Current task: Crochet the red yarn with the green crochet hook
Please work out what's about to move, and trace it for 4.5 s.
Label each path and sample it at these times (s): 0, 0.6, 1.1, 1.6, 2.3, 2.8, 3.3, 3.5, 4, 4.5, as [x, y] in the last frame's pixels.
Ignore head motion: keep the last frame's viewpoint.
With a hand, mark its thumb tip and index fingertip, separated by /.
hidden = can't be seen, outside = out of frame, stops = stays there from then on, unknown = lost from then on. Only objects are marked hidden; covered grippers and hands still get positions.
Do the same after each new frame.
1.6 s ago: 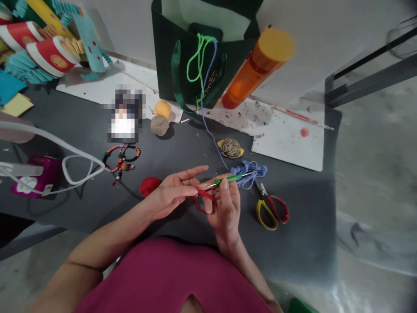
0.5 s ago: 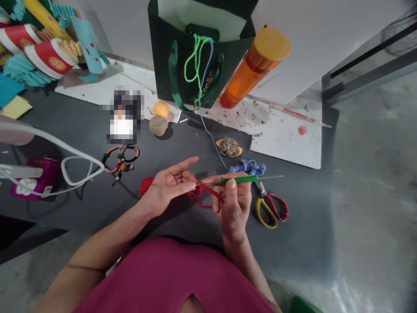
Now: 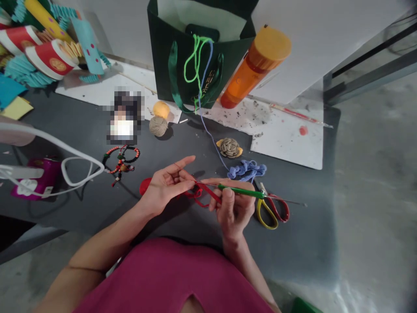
green crochet hook: [241, 191] [224, 202] [235, 192] [228, 186] [230, 190] [224, 182] [234, 180] [237, 180] [241, 189] [231, 200]
left hand: [197, 182]/[195, 158] [198, 183]/[191, 151] [196, 183]/[198, 160] [200, 186]/[201, 161] [198, 185]/[199, 163] [201, 189]/[204, 168] [199, 185]/[199, 163] [198, 185]/[200, 163] [198, 184]/[199, 162] [197, 183]/[196, 161]
right hand: [225, 188]/[221, 187] [203, 192]/[201, 186] [217, 189]/[212, 185] [215, 183]/[209, 183] [214, 186]/[209, 182] [217, 179]/[211, 181] [225, 177]/[219, 181] [229, 177]/[222, 182] [223, 185]/[216, 185] [211, 194]/[210, 189]

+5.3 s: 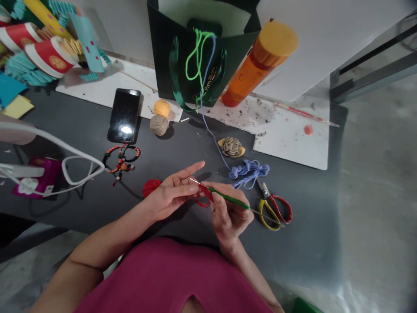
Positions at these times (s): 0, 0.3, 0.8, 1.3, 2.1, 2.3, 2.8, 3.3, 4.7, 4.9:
green crochet hook: [229, 198] [244, 188] [230, 188] [227, 193] [230, 181] [233, 180] [241, 185] [230, 206] [224, 195] [218, 207]
left hand: [200, 187]/[204, 164] [199, 185]/[202, 162] [199, 186]/[201, 162] [199, 187]/[201, 162] [199, 186]/[201, 164] [198, 184]/[200, 163] [197, 183]/[199, 162] [197, 180]/[195, 159] [201, 185]/[201, 164] [201, 185]/[201, 164]
right hand: [213, 193]/[211, 189] [231, 185]/[225, 186] [214, 185]/[208, 183] [210, 188]/[207, 185] [222, 178]/[216, 181] [225, 177]/[220, 181] [229, 182]/[222, 186] [211, 195]/[208, 191] [208, 190]/[203, 186] [202, 192]/[201, 189]

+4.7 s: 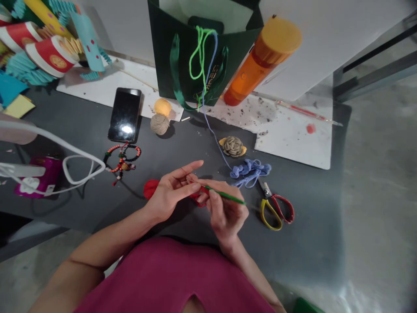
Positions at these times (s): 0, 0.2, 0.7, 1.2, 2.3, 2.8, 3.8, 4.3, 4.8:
green crochet hook: [225, 195] [220, 207] [243, 190] [227, 185] [244, 183] [233, 196] [231, 186] [219, 206] [243, 185]
right hand: [209, 190]/[204, 186] [203, 192]/[202, 188] [227, 189]/[222, 185] [219, 181]/[212, 184] [232, 180]/[226, 185] [213, 192]/[210, 187] [223, 182]/[215, 184] [202, 193]/[201, 189] [232, 183]/[224, 184]

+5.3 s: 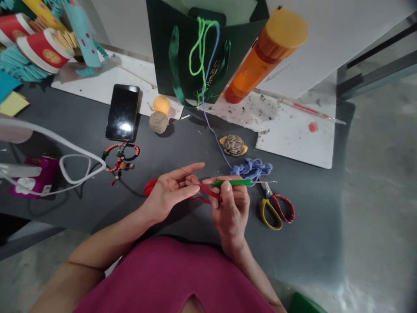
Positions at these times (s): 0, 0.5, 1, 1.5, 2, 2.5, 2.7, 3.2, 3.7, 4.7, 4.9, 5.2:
green crochet hook: [234, 183] [244, 183] [247, 192] [234, 210] [223, 212] [247, 189] [234, 188] [223, 206] [243, 184] [242, 180] [245, 184] [247, 194]
left hand: [202, 188]/[202, 165] [201, 185]/[201, 163] [202, 183]/[201, 163] [196, 183]/[198, 162] [200, 186]/[205, 163] [199, 185]/[204, 163] [202, 188]/[205, 163] [203, 187]/[204, 164] [201, 188]/[206, 168] [201, 186]/[202, 164] stops
right hand: [224, 181]/[217, 183] [235, 180]/[227, 185] [230, 190]/[226, 190] [210, 200]/[211, 194] [204, 197]/[202, 193] [234, 188]/[226, 189] [225, 186]/[218, 187] [205, 194]/[204, 191] [233, 182]/[224, 185] [235, 178]/[225, 184] [235, 182]/[228, 187] [228, 191]/[224, 189]

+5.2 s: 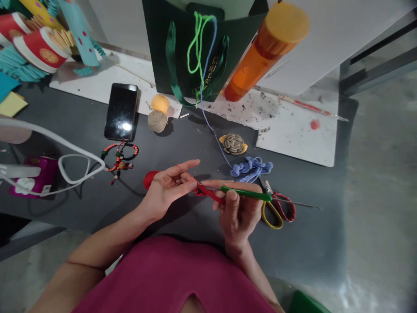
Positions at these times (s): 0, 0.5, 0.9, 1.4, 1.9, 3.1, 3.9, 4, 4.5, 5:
green crochet hook: [246, 193] [224, 199] [228, 208] [228, 207] [227, 201] [230, 191] [225, 198] [225, 198] [225, 196] [233, 180]
left hand: [200, 183]/[200, 163] [196, 184]/[203, 169] [200, 185]/[196, 155] [199, 185]/[201, 160] [201, 188]/[200, 155] [201, 190]/[204, 161] stops
right hand: [227, 190]/[223, 189] [209, 193]/[205, 188] [208, 195]/[207, 191] [207, 194]/[206, 190] [208, 195]/[205, 191] [219, 187]/[214, 187] [211, 194]/[209, 193] [212, 193]/[208, 190] [210, 191]/[207, 190] [226, 178]/[212, 182]

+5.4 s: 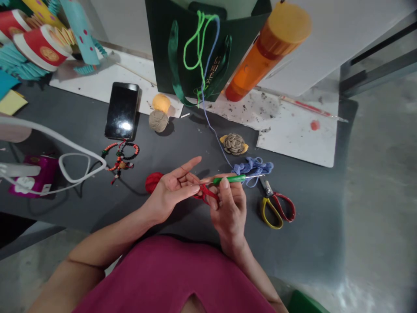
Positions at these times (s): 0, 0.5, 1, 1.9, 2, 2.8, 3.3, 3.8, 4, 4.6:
green crochet hook: [229, 179] [229, 179] [227, 180] [226, 180] [226, 179] [242, 201] [267, 204] [262, 203] [254, 201] [229, 200]
red yarn crochet piece: [206, 192] [206, 192] [206, 194] [204, 193] [203, 193] [205, 214] [216, 210] [213, 206] [211, 201] [205, 193]
left hand: [202, 187]/[202, 159] [203, 187]/[203, 160] [204, 188]/[203, 161] [205, 188]/[206, 163] [204, 188]/[205, 164] [198, 211]/[197, 174] [208, 200]/[207, 170] [208, 196]/[205, 167] [205, 190]/[202, 166] [200, 178]/[209, 164]
right hand: [223, 176]/[214, 180] [223, 176]/[215, 179] [220, 177]/[214, 180] [217, 179]/[213, 178] [217, 179]/[213, 178] [230, 204]/[224, 193] [251, 205]/[240, 199] [246, 201]/[236, 198] [228, 196]/[224, 193] [211, 191]/[205, 185]

